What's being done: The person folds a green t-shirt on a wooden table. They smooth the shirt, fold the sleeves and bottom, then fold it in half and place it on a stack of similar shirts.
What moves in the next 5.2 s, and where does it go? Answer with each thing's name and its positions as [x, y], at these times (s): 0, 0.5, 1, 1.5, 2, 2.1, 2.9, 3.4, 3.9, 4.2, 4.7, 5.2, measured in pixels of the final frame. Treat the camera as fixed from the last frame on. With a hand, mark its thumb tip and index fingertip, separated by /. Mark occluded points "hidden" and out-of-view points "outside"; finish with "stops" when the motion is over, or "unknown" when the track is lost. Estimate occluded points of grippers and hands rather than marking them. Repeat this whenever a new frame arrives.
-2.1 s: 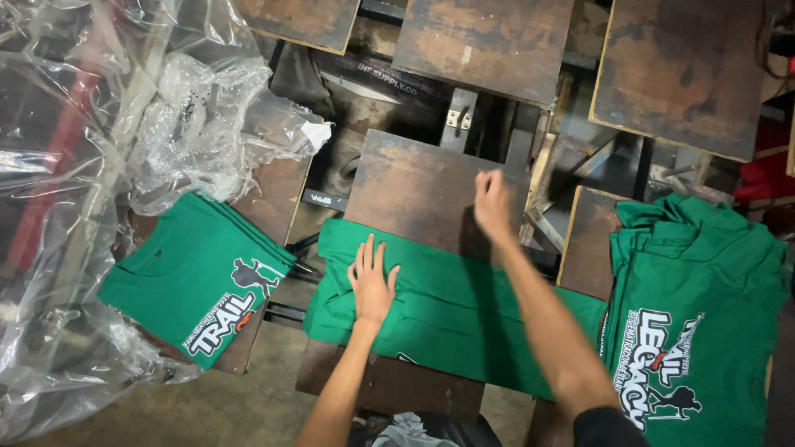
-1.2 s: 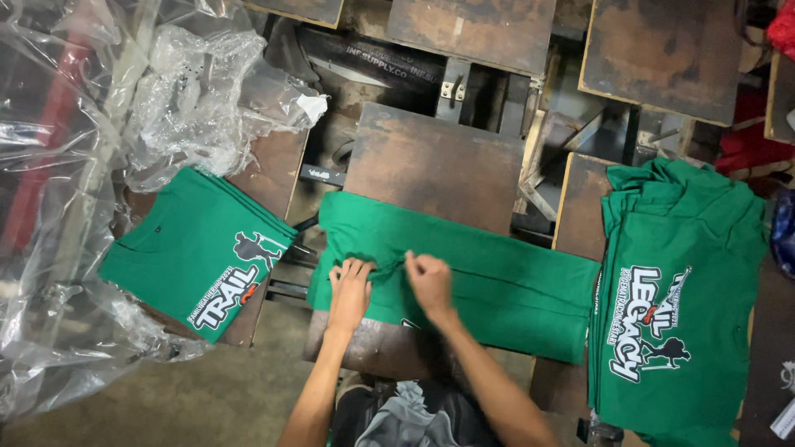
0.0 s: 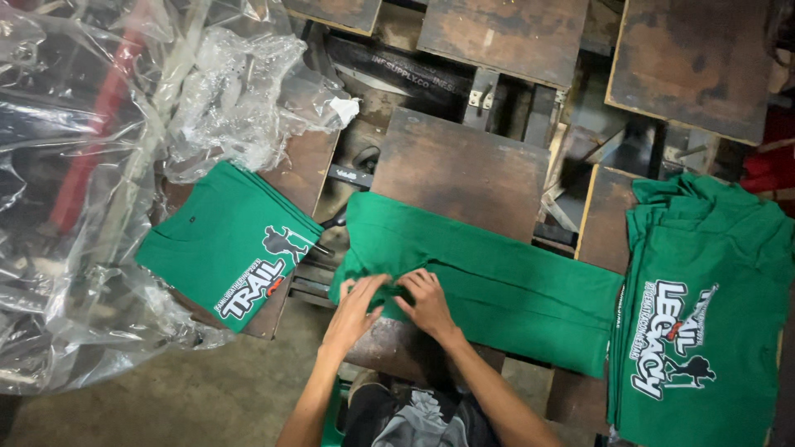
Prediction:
left hand: [381, 311]/[389, 278] [360, 302]/[370, 296] [357, 301]/[369, 293] [350, 291]/[363, 288] [354, 266]/[362, 256] [358, 249]/[365, 238] [358, 255]/[339, 236] [370, 249]/[368, 234] [392, 251]/[386, 223] [395, 255]/[386, 226] [481, 311]/[486, 290] [561, 263]/[563, 247]
right hand: [394, 297]/[396, 285] [402, 298]/[401, 295] [407, 310]/[403, 291] [408, 304]/[408, 292] [417, 268]/[416, 256] [418, 250]/[419, 238] [421, 256]/[428, 241] [427, 256]/[424, 243] [398, 259]/[417, 229] [406, 262]/[426, 232] [548, 320]/[549, 311] [611, 275]/[612, 261]

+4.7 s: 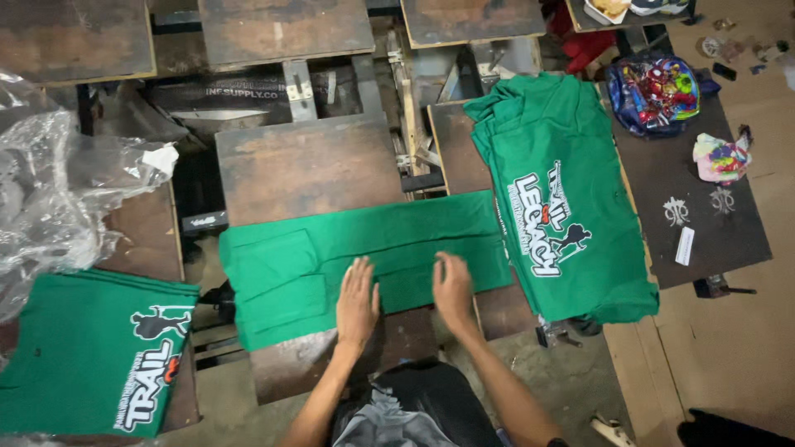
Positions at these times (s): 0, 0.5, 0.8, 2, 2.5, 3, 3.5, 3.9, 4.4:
green printed t-shirt: [366, 264] [374, 266] [374, 262] [373, 262] [371, 259] [368, 260] [337, 265] [330, 270] [327, 266]
left hand: [378, 286]/[373, 266] [434, 208]/[429, 193] [430, 201]/[431, 199] [514, 288]/[518, 269] [516, 281]/[519, 277] [502, 278]/[493, 251] [444, 291]/[436, 271] [418, 295]/[405, 280] [403, 289]/[391, 281]
right hand: [438, 264]/[436, 255] [477, 198]/[473, 185] [477, 193]/[475, 188] [481, 193]/[473, 185] [478, 194]/[475, 196] [478, 201]/[467, 200] [407, 213]/[397, 205] [393, 223]/[380, 208] [386, 226]/[377, 220]

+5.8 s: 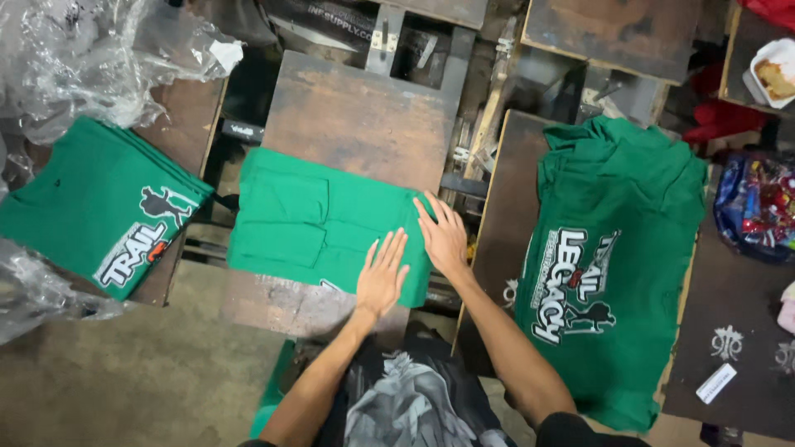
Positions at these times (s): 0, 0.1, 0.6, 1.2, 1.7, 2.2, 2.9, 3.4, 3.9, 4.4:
green printed t-shirt: [333, 228] [333, 231] [342, 233] [349, 237] [345, 238] [284, 231] [261, 228] [279, 234] [348, 240] [369, 245]
left hand: [408, 265]/[407, 236] [399, 262]/[401, 235] [435, 320]/[447, 311] [451, 317]/[457, 311] [434, 318]/[443, 301] [335, 303]/[336, 277] [209, 267]/[213, 259] [326, 309]/[339, 283] [429, 320]/[440, 301] [460, 332]/[473, 313]
right hand: [421, 220]/[414, 200] [429, 217]/[425, 197] [447, 212]/[451, 210] [460, 209]/[461, 209] [457, 211]/[450, 207] [362, 177]/[359, 170] [229, 167]/[234, 158] [355, 170]/[354, 175] [464, 214]/[461, 214] [501, 225]/[496, 227]

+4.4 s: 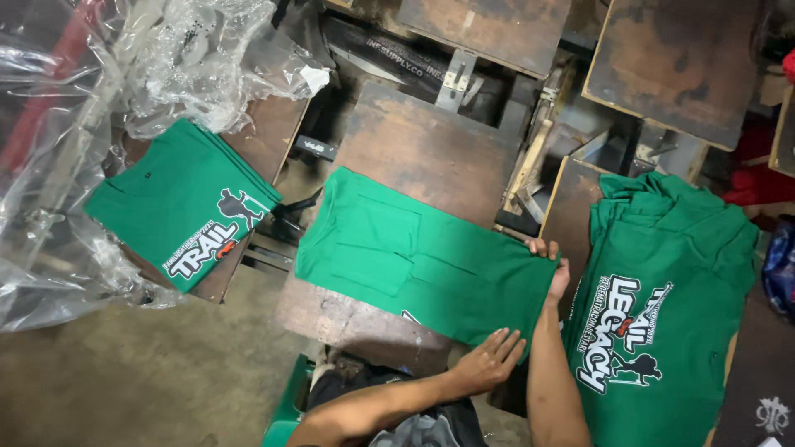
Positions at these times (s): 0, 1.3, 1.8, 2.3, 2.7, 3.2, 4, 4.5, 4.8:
green printed t-shirt: [425, 263] [357, 241] [355, 243] [360, 244] [357, 207] [389, 238] [391, 251] stops
left hand: [510, 360]/[525, 342] [304, 272]/[304, 271] [303, 271]/[287, 268] [314, 273]/[307, 271] [309, 269]/[307, 252] [331, 283]/[346, 271] [334, 288]/[328, 285] [346, 195]/[340, 197] [343, 183]/[342, 194]
right hand: [559, 259]/[553, 260] [328, 176]/[332, 170] [335, 184]/[335, 161] [342, 183]/[334, 163] [415, 159]/[409, 142] [432, 304]/[424, 298] [432, 305]/[444, 300] [452, 212]/[461, 207] [449, 201]/[454, 201]

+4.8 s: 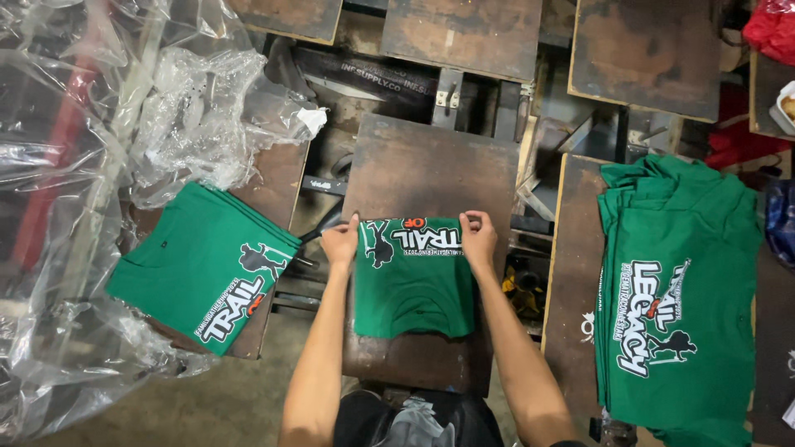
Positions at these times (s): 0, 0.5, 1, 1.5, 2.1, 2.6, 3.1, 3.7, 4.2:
left hand: [355, 215]/[355, 226] [360, 224]/[356, 228] [361, 228]/[356, 234] [357, 225]/[357, 228] [357, 218]/[353, 224] [359, 207]/[350, 215] [358, 210]/[359, 204] [405, 240]/[380, 206] [355, 222]/[360, 209]
right hand: [462, 216]/[466, 214] [460, 218]/[461, 211] [458, 221]/[460, 212] [460, 219]/[460, 210] [462, 215]/[465, 208] [463, 213]/[468, 211] [473, 215]/[468, 211] [420, 233]/[447, 205] [391, 249]/[396, 226]

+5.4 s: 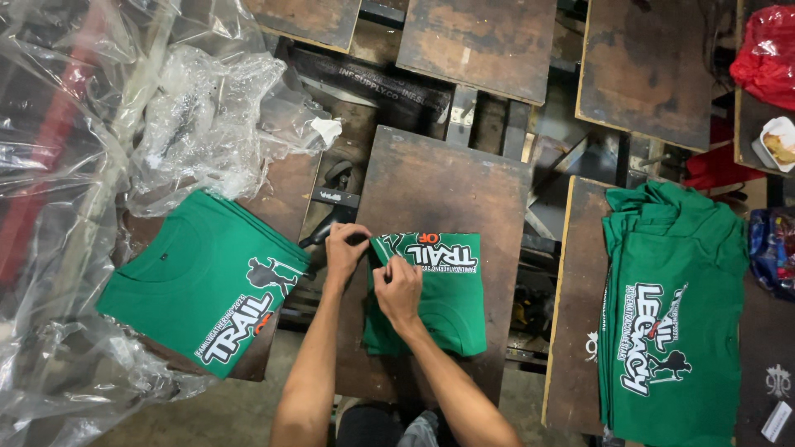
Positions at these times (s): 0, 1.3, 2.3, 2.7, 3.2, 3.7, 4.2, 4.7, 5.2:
left hand: [371, 242]/[372, 235] [368, 235]/[368, 231] [373, 229]/[365, 237] [365, 230]/[362, 236] [374, 221]/[365, 234] [403, 256]/[387, 227] [373, 258]/[360, 236] [369, 240]/[371, 229] [368, 240]/[369, 228]
right hand: [384, 268]/[388, 279] [366, 345]/[376, 341] [391, 250]/[392, 251] [381, 239]/[382, 227] [391, 242]/[387, 223] [406, 264]/[434, 233] [442, 255]/[463, 230] [376, 304]/[390, 305] [366, 325]/[373, 324]

